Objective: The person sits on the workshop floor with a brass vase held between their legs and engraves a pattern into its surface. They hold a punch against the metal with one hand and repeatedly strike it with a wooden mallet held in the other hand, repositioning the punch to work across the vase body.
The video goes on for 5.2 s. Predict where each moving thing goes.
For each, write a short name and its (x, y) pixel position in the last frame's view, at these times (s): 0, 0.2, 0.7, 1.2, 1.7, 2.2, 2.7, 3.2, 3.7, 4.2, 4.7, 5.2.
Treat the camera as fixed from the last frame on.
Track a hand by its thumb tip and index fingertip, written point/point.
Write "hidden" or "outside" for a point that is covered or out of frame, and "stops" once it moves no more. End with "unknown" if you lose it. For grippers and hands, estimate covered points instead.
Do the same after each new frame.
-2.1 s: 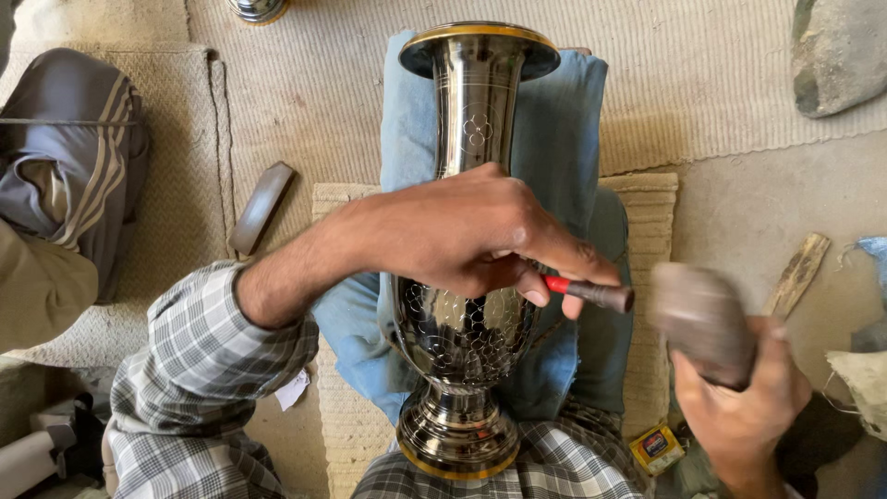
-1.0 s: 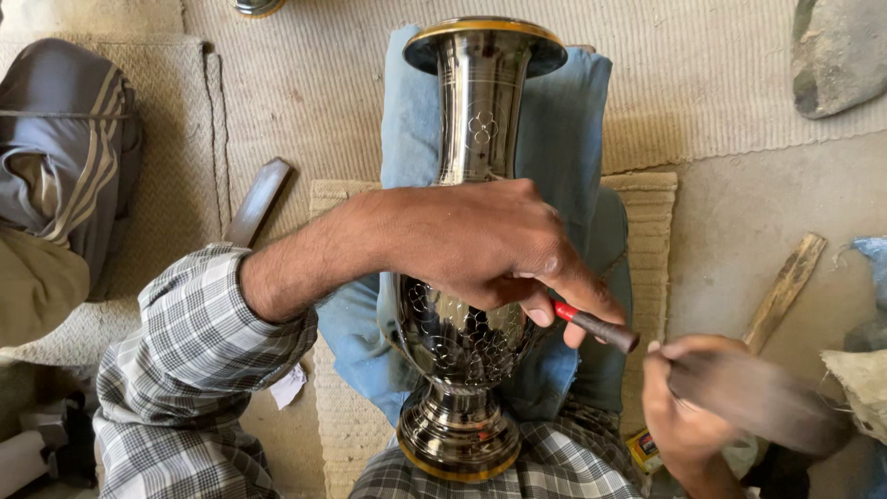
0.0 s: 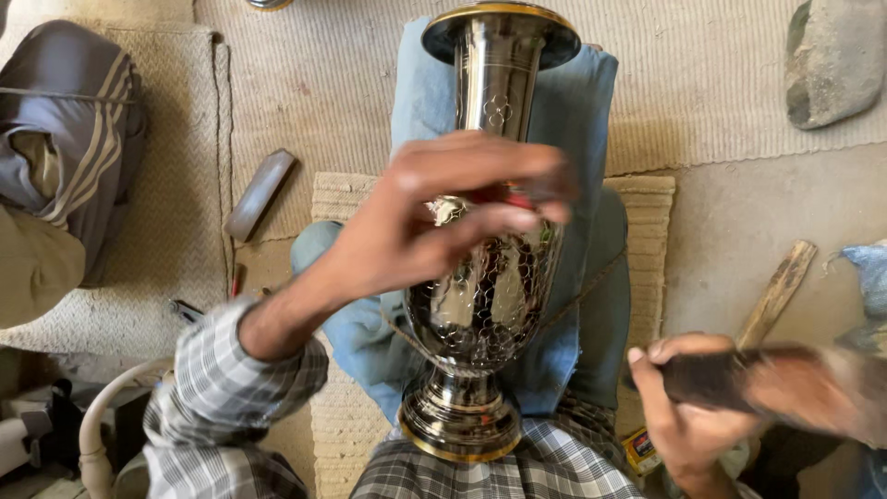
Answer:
metal punch with red band: (529, 195) (403, 202) (405, 203) (452, 226) (465, 251) (500, 220) (539, 221) (512, 210) (527, 224) (502, 232) (498, 243) (531, 230)
dark wooden mallet: (769, 388) (734, 428) (706, 283) (858, 142) (478, 81) (625, 133) (739, 159) (731, 167) (792, 85) (646, 107) (626, 172) (727, 124)
left hand: (532, 221)/(569, 166) (422, 235)/(410, 179) (438, 226)/(395, 177) (496, 235)/(433, 211) (511, 256)/(450, 239) (523, 244)/(487, 198) (546, 254)/(539, 176) (528, 252)/(522, 173) (531, 257)/(530, 182) (516, 253)/(499, 190) (513, 253)/(495, 194) (536, 257)/(527, 192)
right hand: (639, 354)/(673, 348) (589, 361)/(634, 342) (611, 347)/(648, 314) (732, 278)/(812, 214) (654, 197)/(534, 42) (793, 173)/(663, 83) (840, 265)/(826, 102) (786, 260)/(792, 116) (817, 224)/(829, 187) (791, 202)/(718, 64) (781, 192)/(681, 116) (861, 202)/(828, 115)

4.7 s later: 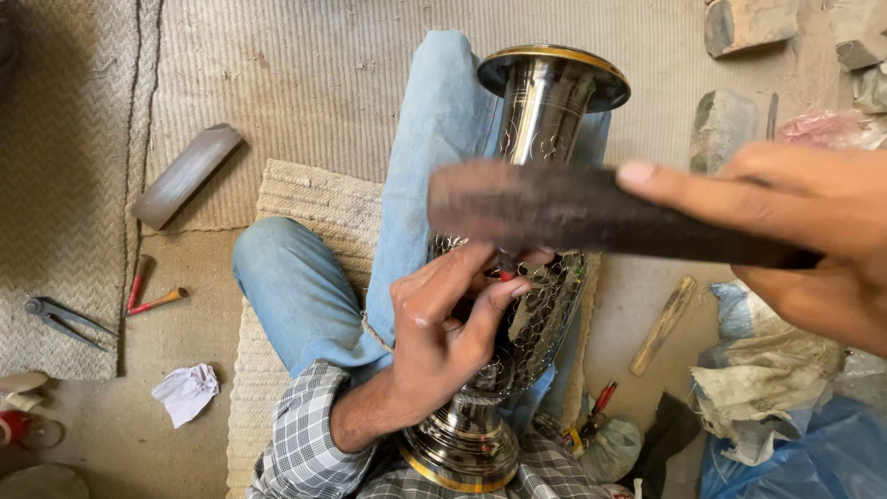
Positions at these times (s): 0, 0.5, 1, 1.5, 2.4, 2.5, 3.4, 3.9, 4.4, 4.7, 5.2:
metal punch with red band: (507, 269) (548, 261) (595, 293) (596, 350) (485, 264) (501, 266) (510, 251) (524, 271) (492, 255) (525, 268) (592, 315)
dark wooden mallet: (610, 212) (686, 183) (744, 298) (762, 423) (589, 185) (608, 207) (690, 226) (657, 209) (638, 191) (836, 174) (790, 316)
left hand: (519, 279)/(511, 221) (545, 286)/(554, 226) (560, 306)/(619, 274) (545, 334)/(643, 349) (513, 283)/(481, 236) (518, 282)/(493, 233) (517, 292)/(522, 220) (521, 289)/(533, 231) (513, 288)/(496, 232) (523, 295)/(529, 242) (560, 326)/(628, 303)
right hand: (727, 246)/(671, 175) (769, 259)/(768, 193) (720, 346)/(754, 305) (684, 375)/(719, 369) (705, 249)/(649, 155) (726, 250)/(662, 172) (733, 296)/(751, 194) (725, 286)/(716, 179) (740, 250)/(697, 171) (746, 265)/(770, 261) (716, 362)/(755, 329)

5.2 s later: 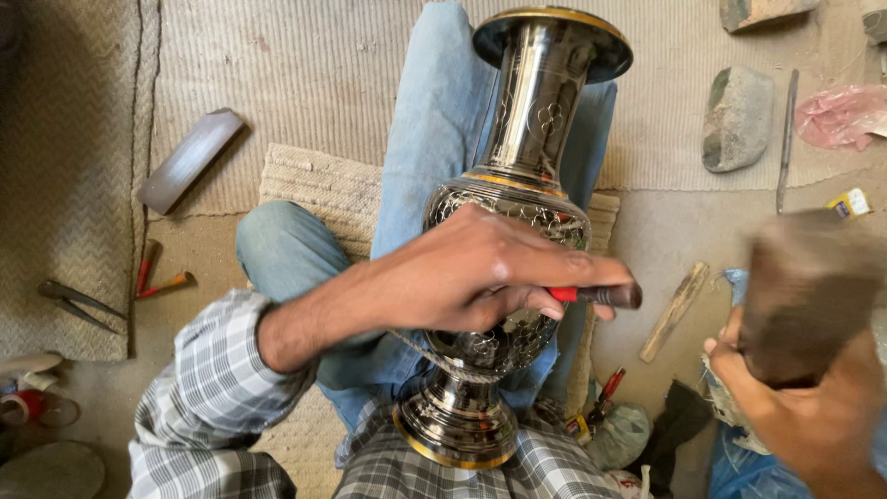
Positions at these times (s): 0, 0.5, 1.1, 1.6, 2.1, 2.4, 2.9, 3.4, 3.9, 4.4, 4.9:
metal punch with red band: (593, 294) (502, 243) (484, 254) (544, 252) (588, 295) (599, 318) (597, 286) (567, 266) (510, 247) (533, 250) (480, 266)
dark wooden mallet: (804, 298) (728, 277) (661, 117) (692, 221) (811, 271) (770, 345) (751, 315) (801, 243) (797, 101) (736, 116) (617, 141)
left hand: (561, 306)/(629, 280) (517, 268)/(518, 208) (513, 270)/(478, 228) (535, 283)/(541, 212) (552, 309)/(613, 269) (560, 325)/(646, 297) (554, 299)/(635, 267) (536, 286)/(575, 230) (514, 270)/(512, 216) (529, 274)/(531, 216) (509, 278)/(474, 238)
right hand: (725, 347)/(766, 312) (702, 316)/(781, 272) (745, 214)/(713, 167) (762, 284)/(747, 173) (727, 335)/(759, 294) (701, 356)/(725, 349) (684, 349)/(729, 321) (752, 304)/(766, 274) (759, 219)/(766, 169) (734, 226)/(705, 137) (749, 191)/(652, 116)

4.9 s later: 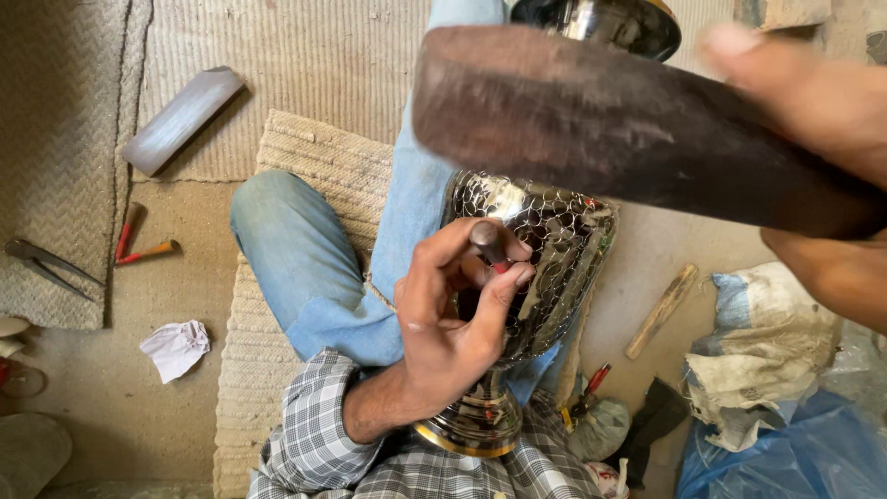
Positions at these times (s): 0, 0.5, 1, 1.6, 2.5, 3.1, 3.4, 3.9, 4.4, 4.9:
metal punch with red band: (492, 249) (515, 246) (576, 263) (613, 320) (582, 245) (585, 251) (555, 240) (505, 243) (583, 256) (602, 303)
dark wooden mallet: (638, 132) (660, 168) (719, 256) (736, 359) (761, 319) (792, 223) (749, 152) (667, 166) (779, 211) (730, 314)
left hand: (520, 263)/(489, 220) (527, 267)/(507, 220) (545, 286)/(589, 224) (555, 308)/(665, 297) (559, 282)/(602, 210) (561, 282)/(599, 217) (548, 259)/(565, 196) (526, 263)/(495, 222) (549, 279)/(582, 224) (571, 321)/(638, 285)
right hand: (763, 191)/(679, 107) (767, 219)/(666, 155) (768, 305)/(767, 227) (707, 358)/(740, 361) (708, 331)/(811, 307) (761, 284)/(783, 216) (764, 254)/(780, 132) (746, 209)/(731, 92) (783, 295)/(795, 196) (749, 349)/(777, 310)

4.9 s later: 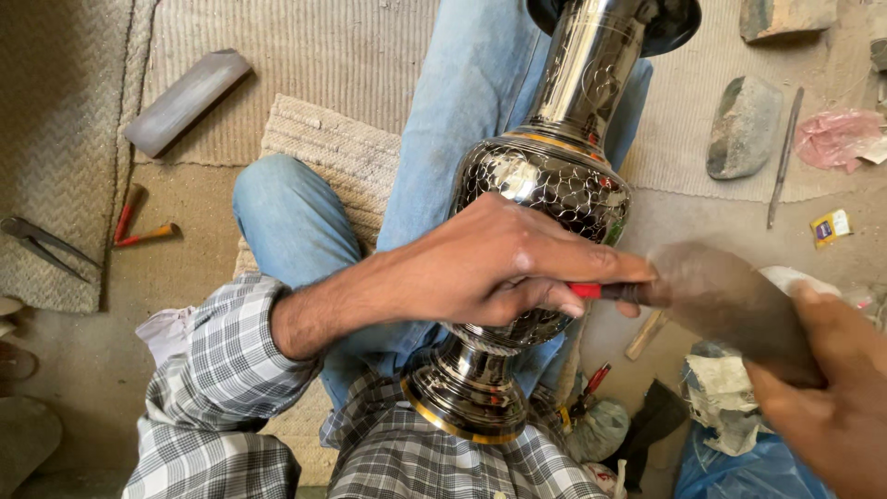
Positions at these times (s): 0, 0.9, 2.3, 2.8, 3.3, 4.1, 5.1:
metal punch with red band: (613, 291) (600, 253) (552, 242) (617, 287) (610, 321) (582, 238) (512, 243)
dark wooden mallet: (735, 312) (774, 286) (722, 184) (845, 284) (831, 361) (768, 312) (647, 188)
left hand: (579, 310)/(650, 272) (570, 278)/(616, 215) (555, 272)/(557, 222) (573, 302)/(633, 261) (569, 320)/(642, 304) (569, 276)/(604, 206) (524, 256)/(515, 211)
right hand: (753, 347)/(782, 309) (759, 337)/(840, 290) (794, 245)/(784, 193) (783, 346)/(807, 310) (739, 351)/(772, 350) (757, 333)/(832, 299) (777, 196)/(661, 111)

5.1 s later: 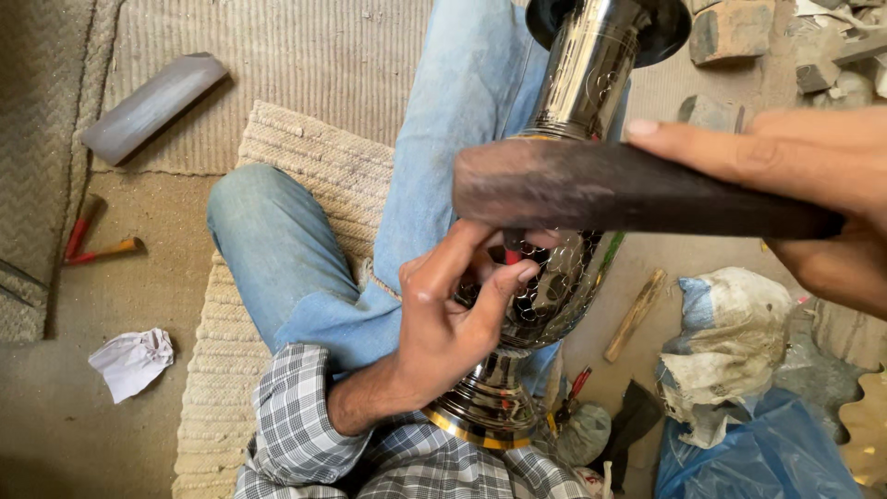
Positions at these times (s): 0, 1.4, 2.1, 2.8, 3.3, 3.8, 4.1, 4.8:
metal punch with red band: (513, 247) (551, 272) (600, 279) (603, 332) (593, 358) (610, 318) (597, 349) (602, 344)
dark wooden mallet: (638, 191) (709, 215) (813, 239) (714, 344) (705, 403) (693, 383) (723, 445) (754, 434)
left hand: (525, 260)/(515, 215) (550, 293)/(566, 244) (569, 302)/(613, 261) (559, 322)/(631, 320) (564, 336)/(642, 366) (577, 339)/(659, 312) (558, 343)/(645, 359) (559, 336)/(630, 338)
right hand: (754, 197)/(654, 117) (783, 252)/(779, 233) (767, 307)/(775, 292) (721, 360)/(764, 330) (651, 371)/(701, 374) (579, 360)/(684, 334) (656, 410)/(673, 412) (674, 377)/(694, 394)

